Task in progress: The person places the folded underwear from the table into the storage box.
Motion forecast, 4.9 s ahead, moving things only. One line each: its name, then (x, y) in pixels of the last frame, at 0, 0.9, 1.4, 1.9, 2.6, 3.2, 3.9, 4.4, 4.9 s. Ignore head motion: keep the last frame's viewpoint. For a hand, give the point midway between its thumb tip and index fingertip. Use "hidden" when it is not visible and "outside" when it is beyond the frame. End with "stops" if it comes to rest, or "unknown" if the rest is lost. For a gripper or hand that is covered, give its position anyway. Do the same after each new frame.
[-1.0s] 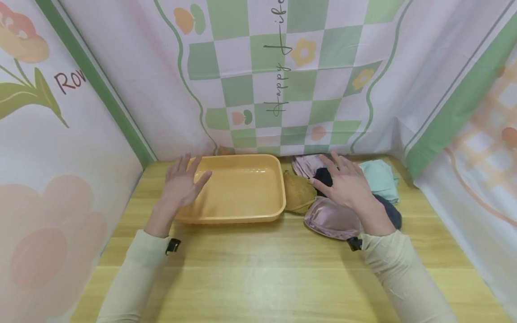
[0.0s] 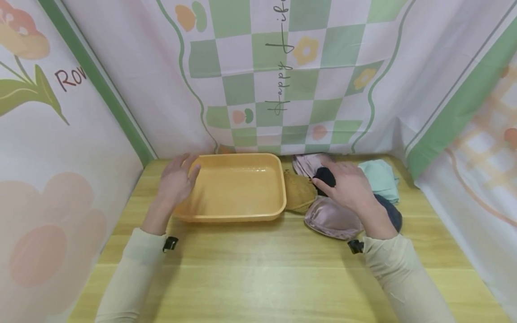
left hand: (209, 160) (201, 160) (197, 160) (194, 160) (189, 159) (188, 160) (184, 163) stops
right hand: (328, 171) (332, 175) (334, 177) (336, 179) (336, 180) (339, 182) (341, 185) (342, 187) (343, 190)

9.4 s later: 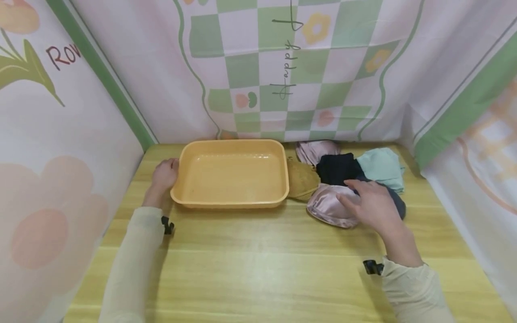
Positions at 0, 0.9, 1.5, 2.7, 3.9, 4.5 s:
right hand: (352, 188) (355, 190) (356, 191) (352, 201) (349, 212) (352, 212)

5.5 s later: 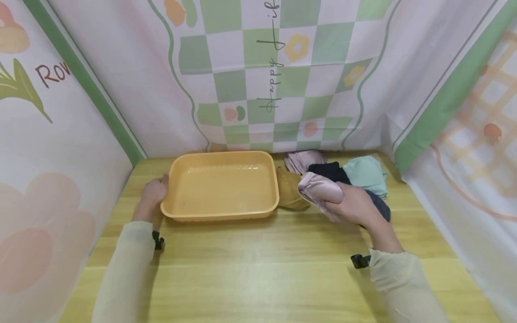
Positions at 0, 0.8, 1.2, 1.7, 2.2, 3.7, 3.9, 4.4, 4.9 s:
shiny pink folded bra: (322, 193) (306, 180) (293, 174) (278, 165) (252, 176) (250, 199) stops
right hand: (339, 200) (320, 186) (308, 181) (294, 172) (273, 183) (328, 174) (341, 176) (362, 179) (375, 186)

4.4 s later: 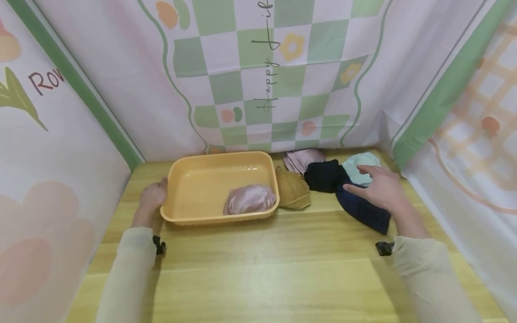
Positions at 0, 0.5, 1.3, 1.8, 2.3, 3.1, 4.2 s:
navy lace folded bra: (363, 207) (363, 207) (363, 207) (363, 207) (362, 206) (363, 205) (366, 197)
right hand: (361, 177) (374, 183) (376, 190) (378, 195) (375, 200) (379, 204) (376, 195)

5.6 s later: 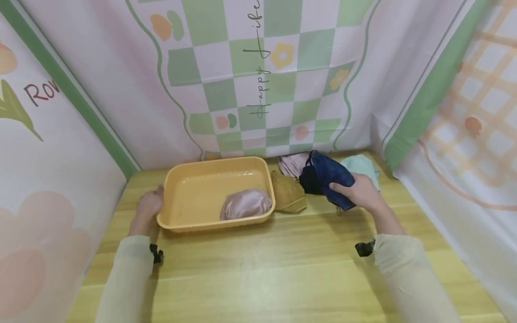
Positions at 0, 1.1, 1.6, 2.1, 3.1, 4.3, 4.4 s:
navy lace folded bra: (332, 179) (314, 169) (304, 165) (293, 162) (277, 160) (254, 162) (253, 162)
right hand: (345, 181) (326, 173) (316, 169) (304, 162) (288, 162) (266, 161) (265, 162)

